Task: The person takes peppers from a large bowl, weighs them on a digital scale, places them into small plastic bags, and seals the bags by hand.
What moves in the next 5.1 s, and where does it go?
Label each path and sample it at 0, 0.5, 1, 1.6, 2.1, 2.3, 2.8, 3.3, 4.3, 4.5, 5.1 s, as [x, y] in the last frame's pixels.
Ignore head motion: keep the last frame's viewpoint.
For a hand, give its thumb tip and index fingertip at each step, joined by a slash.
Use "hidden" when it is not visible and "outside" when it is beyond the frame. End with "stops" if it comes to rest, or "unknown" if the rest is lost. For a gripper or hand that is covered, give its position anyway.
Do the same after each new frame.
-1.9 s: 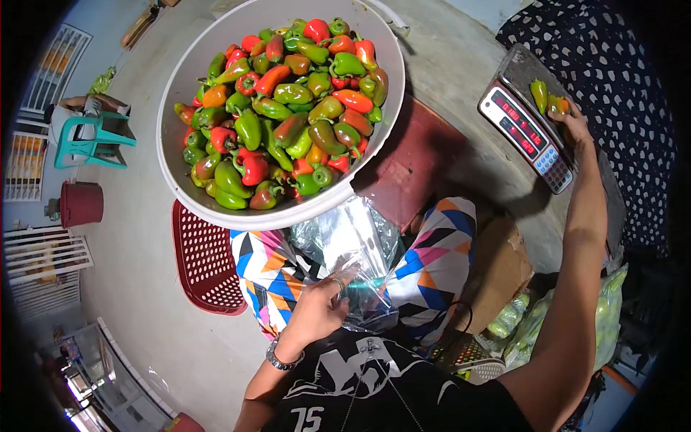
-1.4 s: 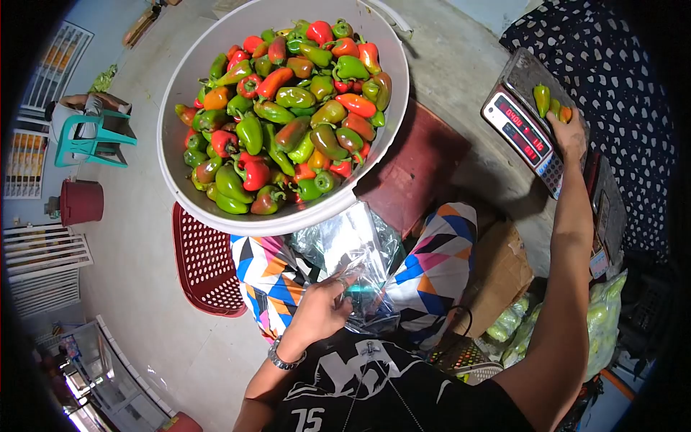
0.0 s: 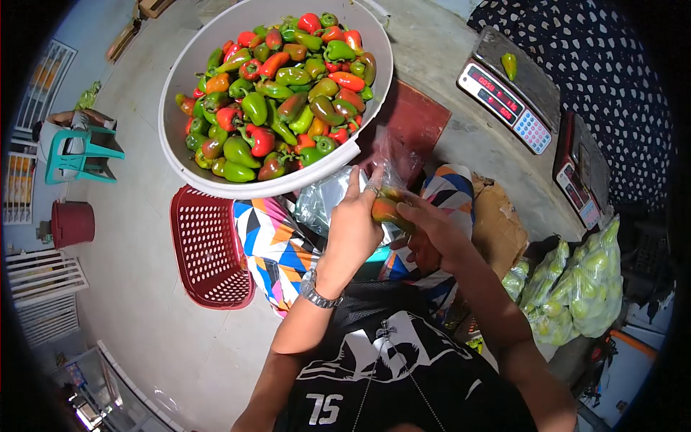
clear plastic bag: [393, 178] [401, 193] [417, 195] [435, 174] [441, 160] [423, 156] [418, 163] [426, 166] [414, 190] [406, 179] [379, 251]
handful of orange and green peppers: [393, 212] [419, 223] [425, 209] hidden hidden hidden hidden hidden [429, 219] [428, 207] hidden
light green pepper: [510, 66] [510, 66] [510, 66] [510, 66] [507, 59] [496, 49] [413, 166] [426, 160] hidden hidden hidden
left hand: [370, 218]/[380, 169] [377, 223]/[397, 182] [395, 219]/[412, 192] [399, 204]/[417, 150] [408, 191]/[424, 135] [400, 189]/[411, 124] [391, 189]/[395, 127] [394, 169]/[352, 157] [408, 138]/[400, 125] [413, 167]/[390, 165] [362, 257]/[373, 238]
right hand: [401, 207]/[393, 202] [437, 206]/[423, 213] [441, 211]/[432, 209] [478, 221]/[484, 193] [496, 56]/[503, 48] [487, 47]/[490, 44] [434, 144]/[414, 157] [469, 197]/[464, 173] [408, 147]/[412, 134] [434, 82]/[436, 71] [314, 110]/[299, 89]

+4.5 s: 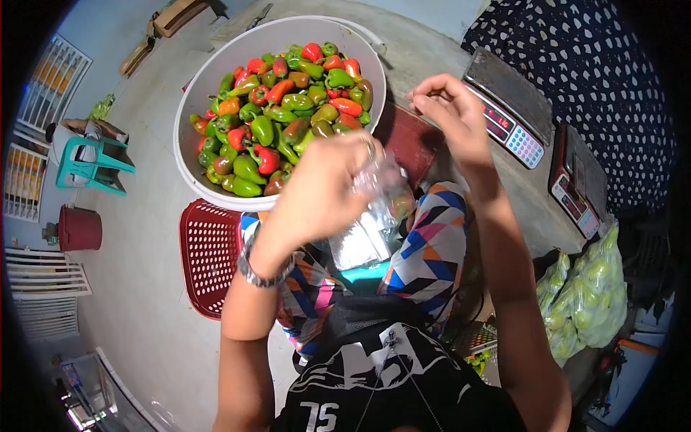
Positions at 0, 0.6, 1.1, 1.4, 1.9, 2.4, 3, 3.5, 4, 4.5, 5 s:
clear plastic bag: [385, 186] [367, 254] [369, 236] [373, 234] [373, 225] [369, 233] [363, 200] [379, 190] [354, 211] [362, 215] [357, 166]
handful of orange and green peppers: [399, 205] hidden hidden hidden hidden hidden hidden [372, 232] [376, 221] [382, 232] [375, 241]
light green pepper: hidden hidden hidden hidden hidden hidden hidden hidden [342, 222] [347, 234] [349, 241]
handful of green and reddish peppers: hidden [311, 113] [409, 45] [515, 81] [507, 87] [513, 89] stops
left hand: [392, 175]/[371, 174] [353, 260]/[362, 242] [369, 242]/[359, 237] [372, 237]/[365, 232] [377, 228]/[363, 222] [372, 239]/[358, 235] [380, 208]/[354, 209] [362, 216]/[329, 135] [374, 194]/[374, 177] [371, 181]/[378, 199] [378, 183]/[382, 188]
right hand: [409, 103]/[412, 94] [315, 133]/[303, 114] [392, 52]/[403, 34] [516, 85]/[516, 68] [512, 87]/[515, 66] [511, 102]/[526, 88] [456, 125]/[457, 96] [363, 178]/[344, 170] [307, 151]/[307, 156] [306, 128]/[324, 133] [344, 247]/[333, 197]

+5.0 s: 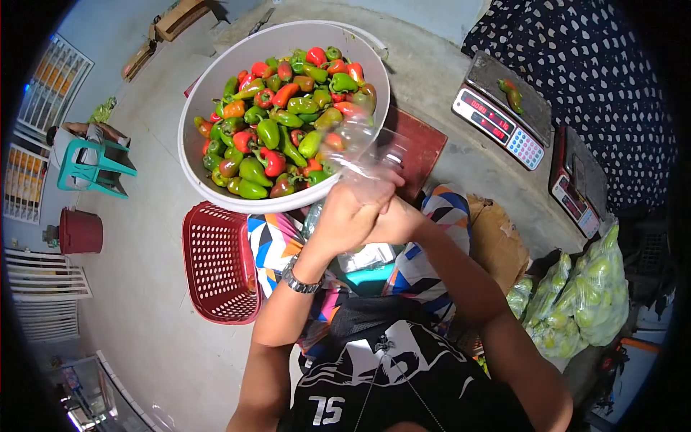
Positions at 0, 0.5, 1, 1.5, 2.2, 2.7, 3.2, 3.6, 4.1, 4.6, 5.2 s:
clear plastic bag: [365, 167] [346, 191] [359, 219] [377, 237] [351, 275] [342, 263] [341, 284] [357, 232] [411, 188] [347, 238] [315, 250]
handful of orange and green peppers: [383, 241] [376, 248] [373, 271] [392, 241] [357, 280] [345, 269] [342, 303] [354, 217] [426, 155] [342, 252] [317, 259]
light green pepper: [358, 242] [359, 248] [344, 264] [361, 251] [341, 283] [332, 269] [343, 261] [357, 250] [417, 214] [344, 230] [317, 243]
left hand: [387, 183]/[389, 189] [366, 229]/[367, 188] [375, 265]/[388, 242] [363, 211]/[365, 230] [344, 243]/[350, 259] [304, 241]/[314, 244] [335, 298]/[334, 292] [345, 236]/[340, 229] [371, 203]/[376, 193] [332, 195]/[336, 191] [287, 225]/[288, 220]
right hand: [352, 248]/[341, 199] [347, 217]/[336, 199] [325, 171]/[340, 207] [418, 119]/[429, 166] [384, 236]/[396, 239] [383, 222]/[387, 236] [359, 222]/[364, 238] [401, 210]/[396, 246] [339, 250]/[338, 276] [367, 195]/[366, 196] [328, 217]/[334, 210]

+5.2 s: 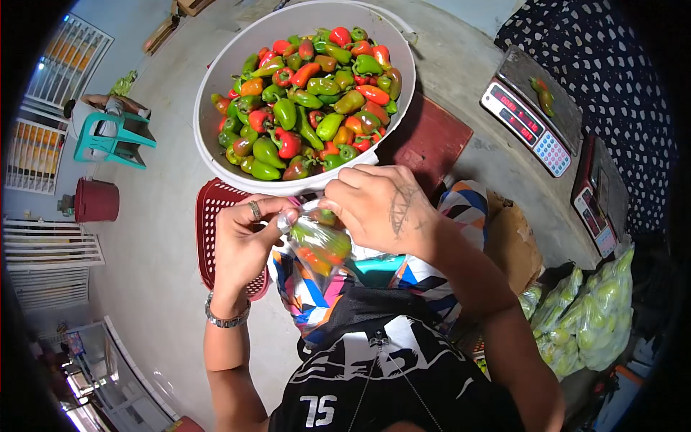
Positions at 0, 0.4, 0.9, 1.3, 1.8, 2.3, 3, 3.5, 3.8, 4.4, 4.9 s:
clear plastic bag: [318, 243] [302, 203] [334, 217] [411, 145] [484, 192] [501, 223] [383, 160] [386, 200] [382, 204] [403, 200] [394, 199]
handful of orange and green peppers: [320, 253] [305, 196] [328, 226] [418, 145] [493, 191] [508, 224] [434, 210] [392, 203] [382, 210] [389, 196] [394, 186]
left hand: [292, 214]/[294, 208] [267, 208]/[263, 199] [325, 196]/[336, 190] [381, 116]/[383, 125] [424, 171]/[429, 171] [444, 202]/[451, 194] [387, 166]/[390, 154] [379, 177]/[384, 170] [375, 178]/[377, 174] [379, 199]/[381, 191] [379, 211]/[379, 208]
right hand: [335, 210]/[342, 203] [292, 242]/[297, 250] [385, 205]/[384, 222] [404, 185]/[391, 210] [390, 201]/[371, 218] [420, 204]/[393, 201] [397, 171]/[394, 172] [399, 191]/[388, 177] [402, 179]/[400, 160] [388, 204]/[390, 193] [385, 218]/[387, 204]

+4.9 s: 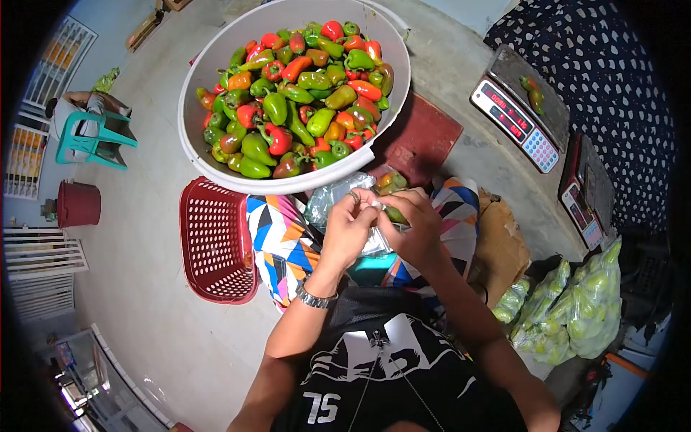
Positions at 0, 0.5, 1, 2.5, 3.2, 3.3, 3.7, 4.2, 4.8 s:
clear plastic bag: [391, 197] [375, 203] [373, 211] [371, 209] [361, 236] [356, 239] [366, 252] [363, 253] [253, 246]
handful of orange and green peppers: [391, 184] [373, 191] [376, 195] [376, 198] [359, 252] [354, 255] [367, 260] [361, 260] [266, 234]
left hand: [375, 209]/[375, 206] [361, 213]/[359, 209] [364, 210]/[367, 209] [359, 207]/[362, 208] [374, 229]/[367, 219] [370, 231]/[362, 223] [370, 237]/[370, 235] [369, 237]/[360, 230] [225, 240]/[234, 227]
right hand: [382, 216]/[386, 202] [372, 212]/[372, 207] [372, 212]/[373, 206] [374, 224]/[368, 214] [390, 221]/[380, 207] [394, 215]/[386, 204] [374, 231]/[369, 219] [372, 225]/[371, 215] [389, 204]/[393, 198]

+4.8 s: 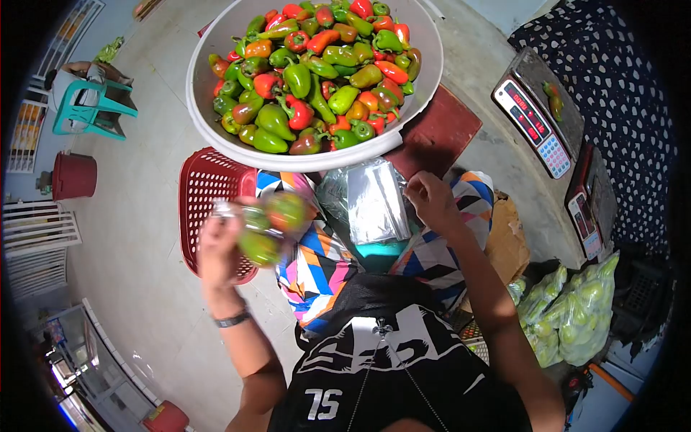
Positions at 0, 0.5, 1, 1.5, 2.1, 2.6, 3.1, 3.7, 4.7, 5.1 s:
clear plastic bag: [266, 227] [258, 222] [254, 218] stops
handful of orange and green peppers: [281, 214] [266, 215] [257, 215] [250, 216] stops
clear plastic bag: [377, 201] [377, 201] [376, 198] [389, 204] [427, 179] [429, 193] [495, 195] [434, 197] [395, 206] [399, 203]
left hand: [236, 219]/[246, 205] [243, 210]/[235, 218] [247, 214]/[243, 220] [394, 222]/[381, 198] [430, 207]/[431, 198] [394, 186]/[390, 186] [410, 211]/[391, 167] [400, 164]/[392, 166] [377, 226]/[370, 232] [376, 237]/[382, 236]
right hand: [408, 192]/[413, 186] [402, 195]/[412, 185] [371, 206]/[373, 202] [416, 203]/[415, 199] [447, 203]/[463, 165] [480, 196]/[487, 189] [535, 186]/[540, 162] [480, 147]/[477, 144] [419, 227]/[424, 229] [437, 214]/[443, 212]

